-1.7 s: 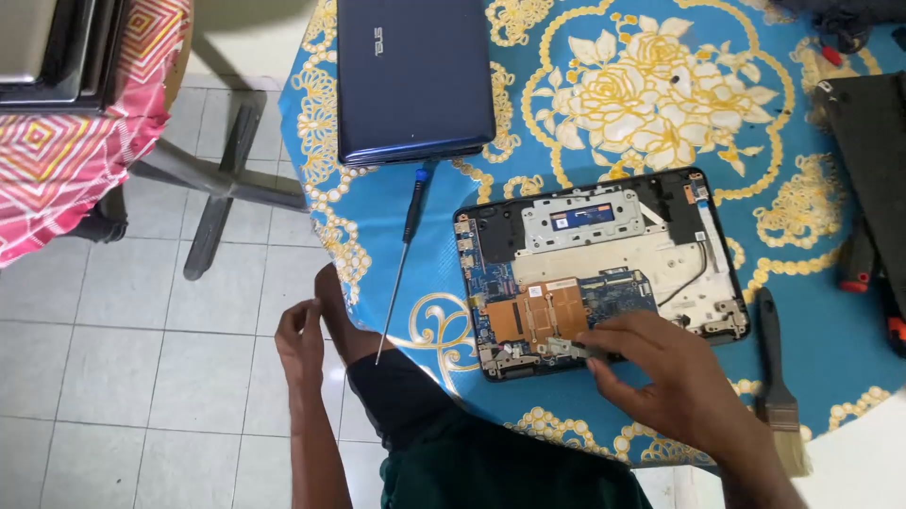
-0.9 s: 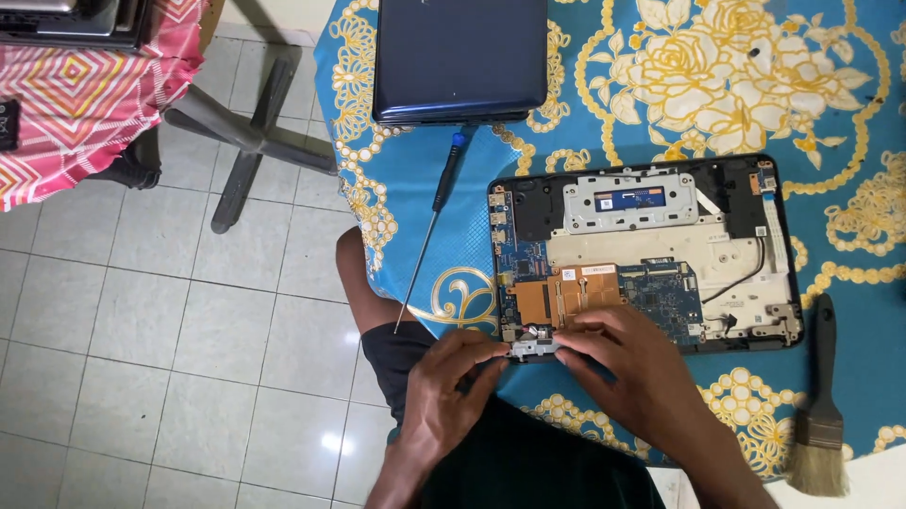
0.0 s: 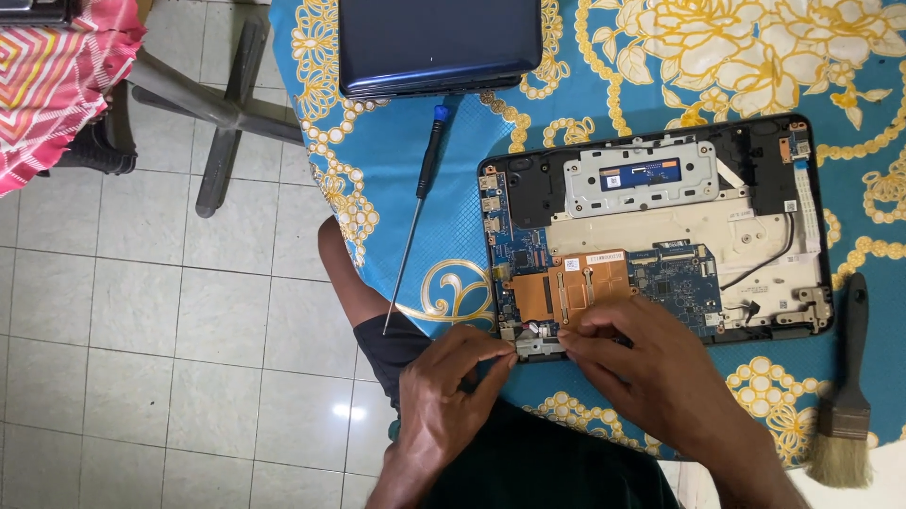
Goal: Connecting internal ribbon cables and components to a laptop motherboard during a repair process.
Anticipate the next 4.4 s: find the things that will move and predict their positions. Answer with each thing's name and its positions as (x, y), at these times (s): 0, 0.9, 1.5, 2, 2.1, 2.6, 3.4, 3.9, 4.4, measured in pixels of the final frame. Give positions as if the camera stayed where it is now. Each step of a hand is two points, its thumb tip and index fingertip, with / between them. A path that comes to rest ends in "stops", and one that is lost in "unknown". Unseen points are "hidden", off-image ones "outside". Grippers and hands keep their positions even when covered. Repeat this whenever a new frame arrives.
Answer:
small silver metal hinge bracket: (539, 345) (545, 352) (551, 391) (568, 389) (562, 368) (556, 359) (553, 365) (555, 370) (572, 375)
left hand: (509, 359)/(507, 345) (510, 361)/(506, 350) (545, 415)/(543, 406) (545, 394)/(548, 390) (529, 379)/(530, 355) (523, 384)/(521, 357) (515, 381)/(506, 346) (522, 382)/(520, 362) (555, 410)/(550, 393)
right hand: (574, 356)/(560, 338) (578, 358)/(574, 352) (547, 443)/(554, 425) (578, 402)/(575, 367) (588, 380)/(587, 352) (573, 381)/(579, 363) (578, 379)/(582, 343) (584, 380)/(583, 352) (590, 370)/(592, 347)

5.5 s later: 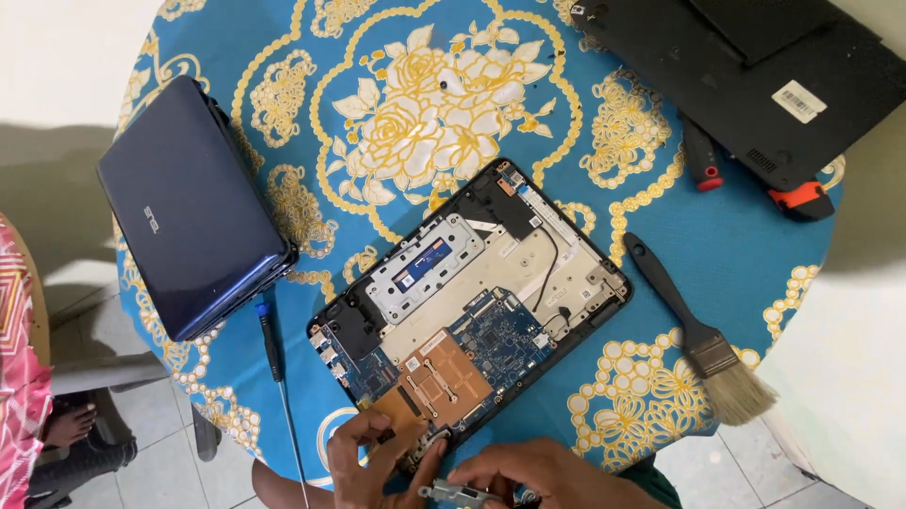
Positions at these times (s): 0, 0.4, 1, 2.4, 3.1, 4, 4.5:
small silver metal hinge bracket: (459, 496) (453, 471) (460, 437) (461, 448) (446, 479) (462, 462) (447, 448)
left hand: (434, 441)/(418, 423) (426, 437)/(421, 436) (425, 433)/(413, 424) (406, 430)/(397, 421) (408, 433)/(393, 418) (414, 450)/(415, 429) (406, 449)/(402, 439)
right hand: outside/(448, 469) (493, 478)/(454, 443) (485, 471)/(468, 415) (486, 469)/(463, 426) (480, 481)/(464, 465) (495, 478)/(482, 445) (482, 450)/(473, 424)

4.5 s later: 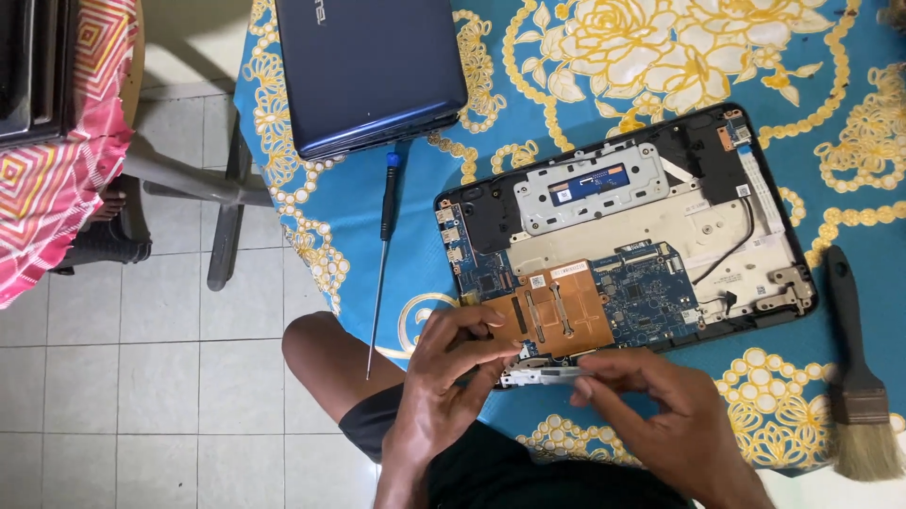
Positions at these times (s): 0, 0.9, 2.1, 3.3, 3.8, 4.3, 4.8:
small silver metal hinge bracket: (544, 375) (526, 361) (531, 361) (545, 357) (541, 353) (539, 352) (533, 355)
left hand: (509, 358)/(517, 348) (507, 355)/(515, 343) (515, 369)/(517, 344) (514, 364)/(514, 335) (514, 361)/(512, 334) (511, 364)/(511, 335) (497, 362)/(504, 333)
right hand: (586, 392)/(580, 363) (560, 366)/(549, 349) (558, 368)/(543, 345) (588, 371)/(561, 343) (578, 369)/(558, 339) (578, 369)/(553, 338) (581, 371)/(558, 346)

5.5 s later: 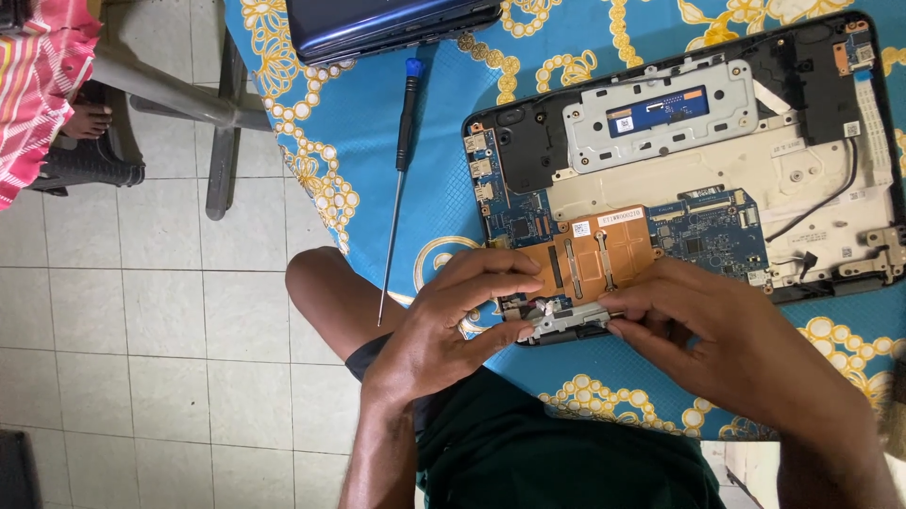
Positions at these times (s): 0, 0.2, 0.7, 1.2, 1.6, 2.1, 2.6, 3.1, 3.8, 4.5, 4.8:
left hand: (533, 330)/(539, 285) (531, 326)/(539, 287) (508, 303)/(532, 282) (512, 306)/(531, 283) (515, 310)/(530, 282) (515, 308)/(528, 285) (520, 314)/(530, 285) (539, 323)/(540, 287) stops
right hand: (618, 336)/(596, 305) (618, 337)/(596, 303) (624, 338)/(607, 313) (614, 347)/(598, 312) (617, 347)/(602, 313) (616, 349)/(611, 314) (624, 335)/(619, 305) (626, 336)/(621, 304) (637, 337)/(607, 290) (625, 340)/(598, 299) (620, 339)/(602, 306)

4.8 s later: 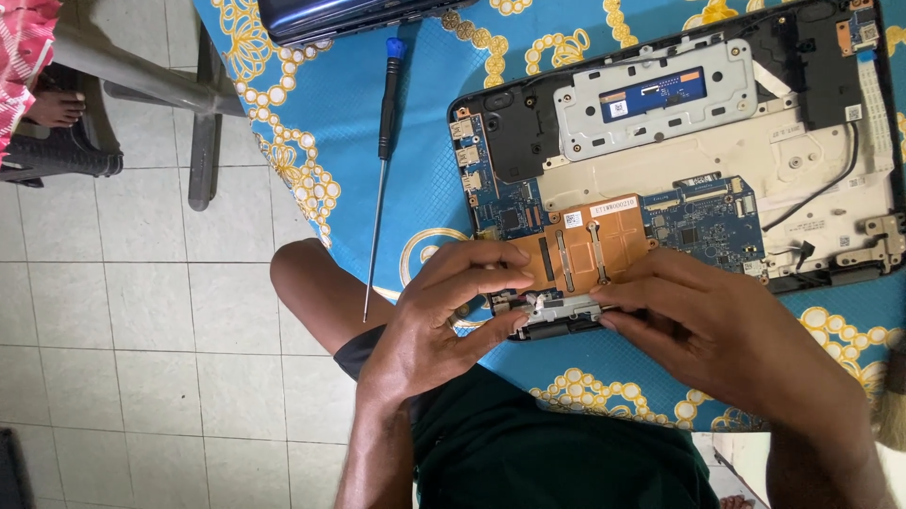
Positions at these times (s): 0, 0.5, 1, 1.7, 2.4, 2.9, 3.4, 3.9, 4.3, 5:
left hand: (526, 317)/(527, 280) (526, 334)/(523, 309) (522, 333)/(527, 310) (522, 326)/(521, 310) (524, 330)/(523, 312) (518, 330)/(512, 327) (517, 329)/(524, 316) (519, 339)/(532, 312) stops

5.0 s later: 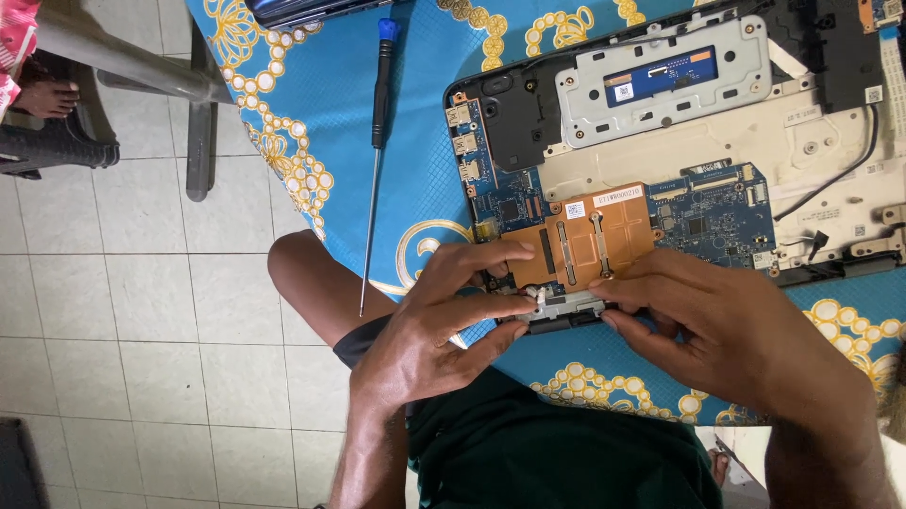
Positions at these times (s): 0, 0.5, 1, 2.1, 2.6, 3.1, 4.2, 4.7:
small silver metal hinge bracket: (563, 304) (565, 302) (564, 303) (556, 303) (558, 305) (557, 306) (560, 314) (565, 325)
left hand: (523, 329)/(534, 308) (525, 324)/(533, 308) (525, 323)/(530, 308) (513, 325)/(522, 306) (505, 323)/(525, 307) (512, 324)/(528, 307) (515, 325)/(524, 315) (522, 336)/(523, 341)
right hand: (617, 329)/(589, 290) (615, 330)/(594, 292) (615, 329)/(593, 291) (623, 334)/(600, 295) (625, 331)/(598, 289) (617, 324)/(605, 300) (617, 323)/(609, 309) (620, 320)/(610, 318)

